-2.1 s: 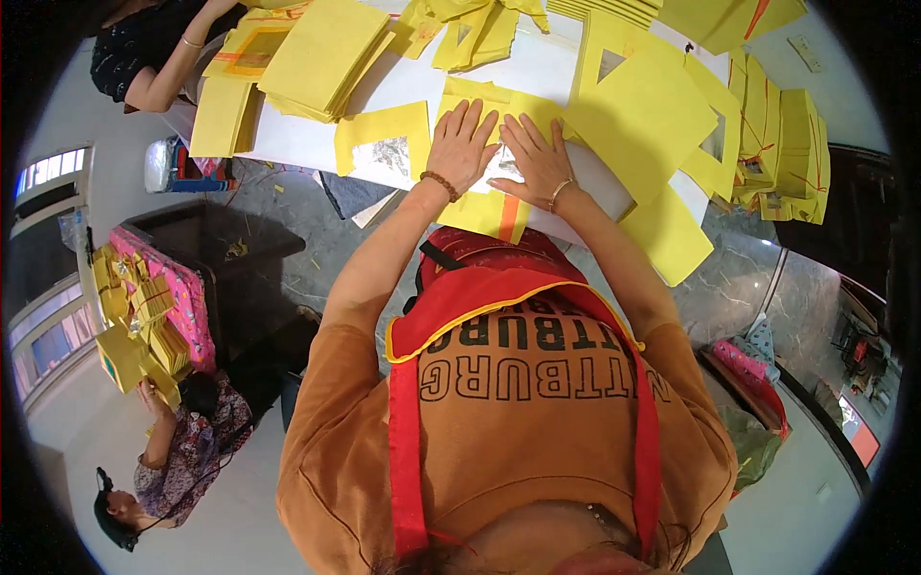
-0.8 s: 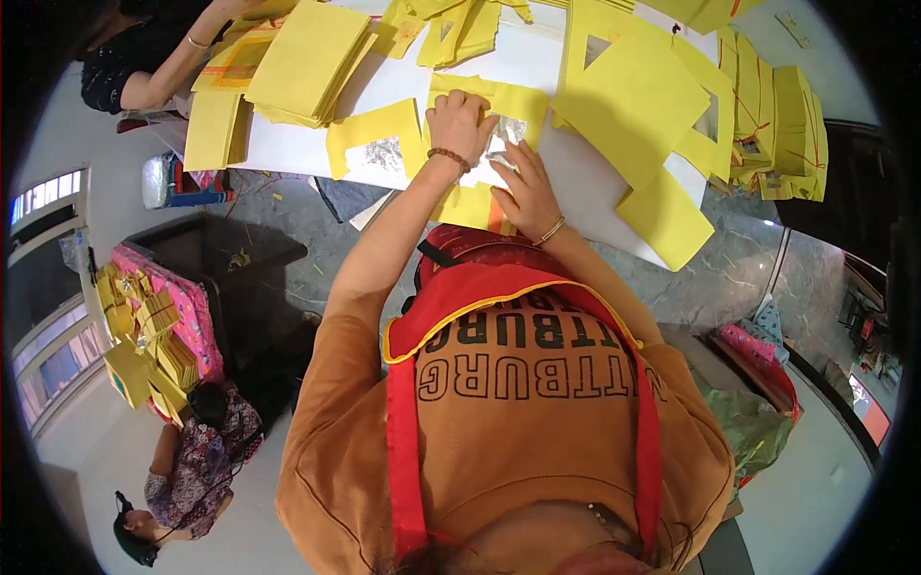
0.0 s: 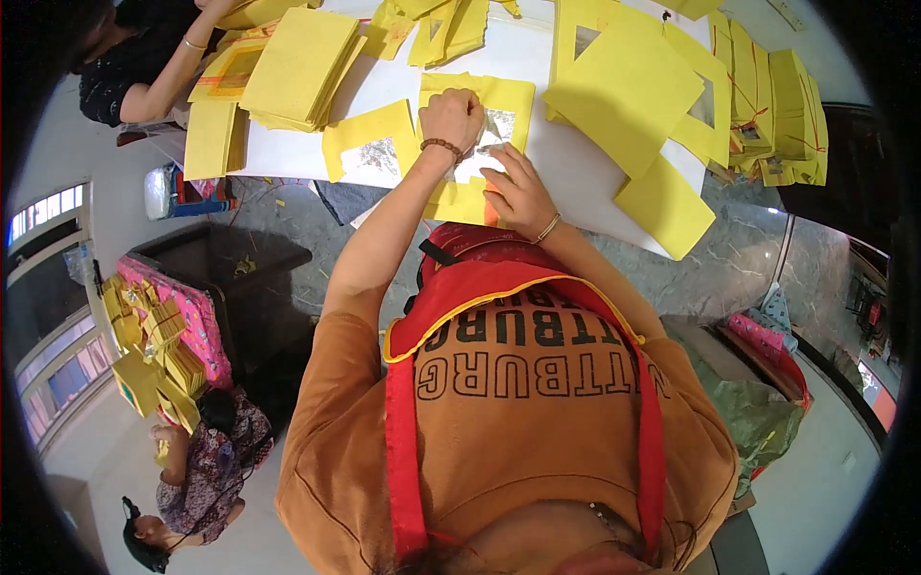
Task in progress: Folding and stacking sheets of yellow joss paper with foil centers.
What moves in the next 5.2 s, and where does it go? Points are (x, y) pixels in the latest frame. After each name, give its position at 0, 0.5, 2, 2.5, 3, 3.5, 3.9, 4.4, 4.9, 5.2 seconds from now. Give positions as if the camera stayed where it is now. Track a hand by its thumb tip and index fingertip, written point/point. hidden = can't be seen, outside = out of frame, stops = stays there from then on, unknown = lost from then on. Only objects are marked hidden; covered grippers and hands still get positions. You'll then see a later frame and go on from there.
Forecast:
torn yellow joss paper piece with foil: (370, 147) (370, 147) (370, 147) (341, 153) (351, 170) stops
yellow joss paper sheets with foil center and orange stripe: (626, 91) (626, 91) (626, 91) (626, 91) (626, 91) (626, 91) (626, 91) (629, 92) (542, 14) (481, 22)
left hand: (478, 105)/(472, 108) (479, 107)/(472, 107) (523, 117)/(530, 89) (406, 138)/(405, 105) (457, 149)/(458, 115) (457, 152)/(457, 116) (480, 115)/(482, 93) (580, 136)/(612, 115) (462, 27)/(478, 18) (414, 54)/(432, 40)
right hand: (490, 193)/(486, 171) (492, 195)/(495, 162) (479, 217)/(465, 185) (483, 223)/(466, 187) (483, 224)/(467, 187) (477, 145)/(479, 113) (466, 171)/(473, 117) (462, 156)/(466, 109) (464, 164)/(474, 111) (469, 148)/(474, 111)

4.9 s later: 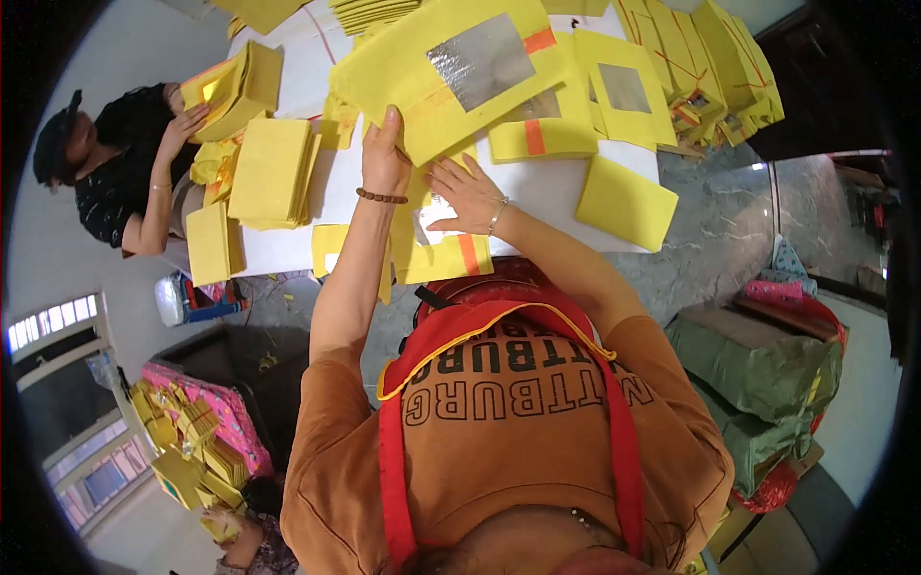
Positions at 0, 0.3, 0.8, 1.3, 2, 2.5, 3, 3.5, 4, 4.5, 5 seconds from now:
yellow joss paper sheets with foil center and orange stripe: (453, 72) (407, 98) (396, 134) (446, 186) (476, 203) (475, 196) (459, 190) (458, 210) stops
left hand: (389, 108)/(403, 95) (358, 143)/(372, 125) (321, 192)/(361, 155) (401, 215)/(413, 196) (437, 210)/(450, 208) (438, 203)/(438, 201) (482, 205)/(472, 190) (419, 137)/(416, 116) (430, 139)/(437, 124) (437, 149)/(438, 113) (434, 148)/(435, 112)
right hand: (434, 226)/(430, 176) (433, 212)/(429, 176) (453, 100)/(445, 90) (488, 160)/(488, 139) (468, 162)/(444, 160) (479, 152)/(446, 154) unknown

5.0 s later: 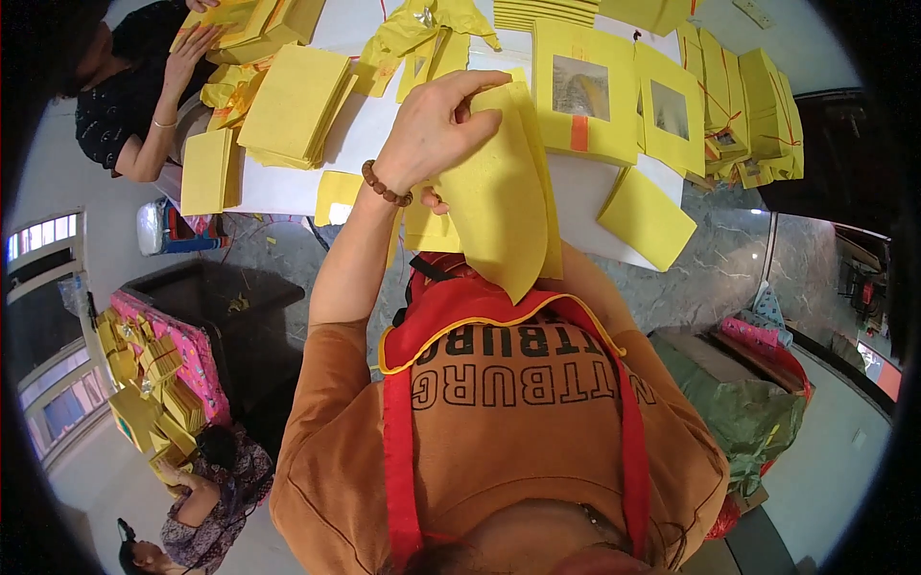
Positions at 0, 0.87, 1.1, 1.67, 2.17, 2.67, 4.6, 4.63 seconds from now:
yellow joss paper sheets with foil center and orange stripe: (499, 184) (505, 187) (505, 187) (503, 188) (502, 183) (498, 175) (422, 187) (432, 186)
left hand: (493, 117)/(502, 81) (489, 112)/(498, 90) (490, 113)/(496, 95) (469, 109)/(475, 100) (465, 128)/(471, 116) (430, 118)/(443, 111) (394, 193)/(379, 151) (403, 189)/(388, 145)

